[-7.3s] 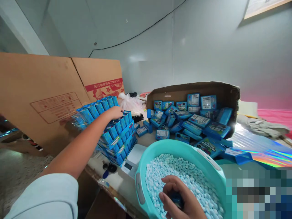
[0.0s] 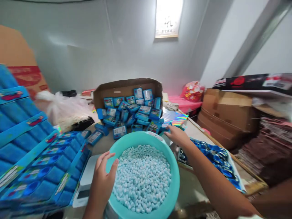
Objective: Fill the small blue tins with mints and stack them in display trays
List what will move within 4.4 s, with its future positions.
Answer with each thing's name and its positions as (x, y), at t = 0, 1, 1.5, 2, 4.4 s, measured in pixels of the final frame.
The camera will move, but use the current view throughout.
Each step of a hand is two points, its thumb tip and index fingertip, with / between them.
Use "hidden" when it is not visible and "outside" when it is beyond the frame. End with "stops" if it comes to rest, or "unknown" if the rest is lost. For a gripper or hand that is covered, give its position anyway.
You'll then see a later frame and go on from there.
empty blue cardboard display tray: (168, 133) (171, 124) (116, 154) (40, 157) (41, 164)
left hand: (117, 159)/(115, 154) (112, 160)/(112, 155) (124, 188)/(113, 182) outside/(12, 177) (137, 165)/(140, 150)
right hand: (165, 134)/(166, 131) (176, 130)/(177, 127) (125, 196)/(116, 196) (130, 178)/(126, 177) (153, 165)/(135, 164)

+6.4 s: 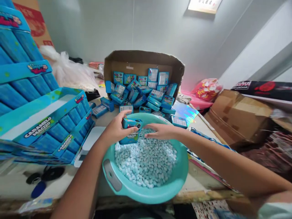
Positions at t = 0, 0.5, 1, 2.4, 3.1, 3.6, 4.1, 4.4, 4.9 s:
small blue mint tin with round opening: (130, 131) (128, 122) (132, 128) (135, 134) (137, 134) (136, 134) (135, 131) (134, 128) (133, 125)
left hand: (138, 129)/(132, 113) (133, 128)/(129, 118) (134, 133)/(133, 123) (136, 140)/(141, 132) (137, 140)/(140, 130) (136, 138)/(138, 134) (135, 135)/(135, 128) (135, 133)/(132, 128) (135, 130)/(131, 120)
right hand: (144, 140)/(139, 131) (137, 182)/(127, 145) (132, 180)/(121, 154) (140, 115)/(146, 114) (140, 117)/(146, 118) (144, 110)/(145, 120) (145, 112)/(138, 116) (143, 118)/(137, 110) (144, 115)/(136, 117)

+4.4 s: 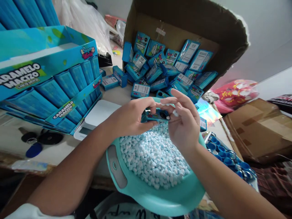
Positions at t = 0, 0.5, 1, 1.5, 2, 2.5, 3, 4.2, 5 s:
small blue mint tin with round opening: (155, 116) (155, 111) (152, 107) (150, 105) (145, 102) (146, 101) (149, 105) (154, 124) (149, 106)
left hand: (155, 123)/(153, 115) (155, 118)/(153, 104) (153, 113)/(151, 100) (152, 109)/(150, 94) (150, 105)/(147, 91) (149, 104)/(146, 90) (149, 110)/(152, 96) (152, 131)/(161, 121) (151, 111)/(145, 102)
right hand: (175, 106)/(172, 92) (180, 102)/(170, 102) (168, 101)/(165, 101) (145, 172)/(147, 131) (140, 170)/(127, 146) (148, 123)/(146, 113) (137, 123)/(131, 124) (195, 102)/(188, 107) (158, 115)/(155, 116)

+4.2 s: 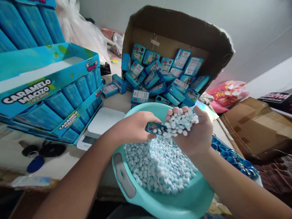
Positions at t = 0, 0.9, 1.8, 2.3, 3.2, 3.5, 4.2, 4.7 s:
small blue mint tin with round opening: (157, 129) (151, 111) (150, 111) (155, 128) (156, 125) (160, 116) (162, 117) (169, 130)
left hand: (156, 136)/(164, 125) (153, 117)/(147, 108) (151, 116)/(147, 107) (155, 131)/(159, 129) (161, 130)/(164, 123) (163, 126)/(167, 104) (162, 124)/(159, 97) (164, 139)/(171, 105)
right hand: (194, 105)/(189, 111) (159, 119)/(156, 120) (149, 124)/(140, 130) (198, 102)/(193, 105) (195, 103)/(183, 110) (201, 101)/(187, 107) (180, 106)/(167, 110) (182, 109)/(169, 115)

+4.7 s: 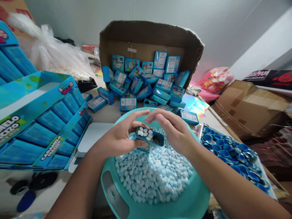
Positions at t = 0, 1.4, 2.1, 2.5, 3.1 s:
small blue mint tin with round opening: (149, 137) (142, 125) (134, 120) (99, 115) (92, 150)
left hand: (149, 147)/(151, 111) (144, 129)/(135, 100) (134, 113)/(127, 113) (107, 119)/(99, 123) (155, 190)/(155, 184)
right hand: (157, 115)/(147, 122) (162, 117)/(151, 120) (145, 140)/(142, 130) (147, 161)/(141, 148) (153, 148)/(153, 153)

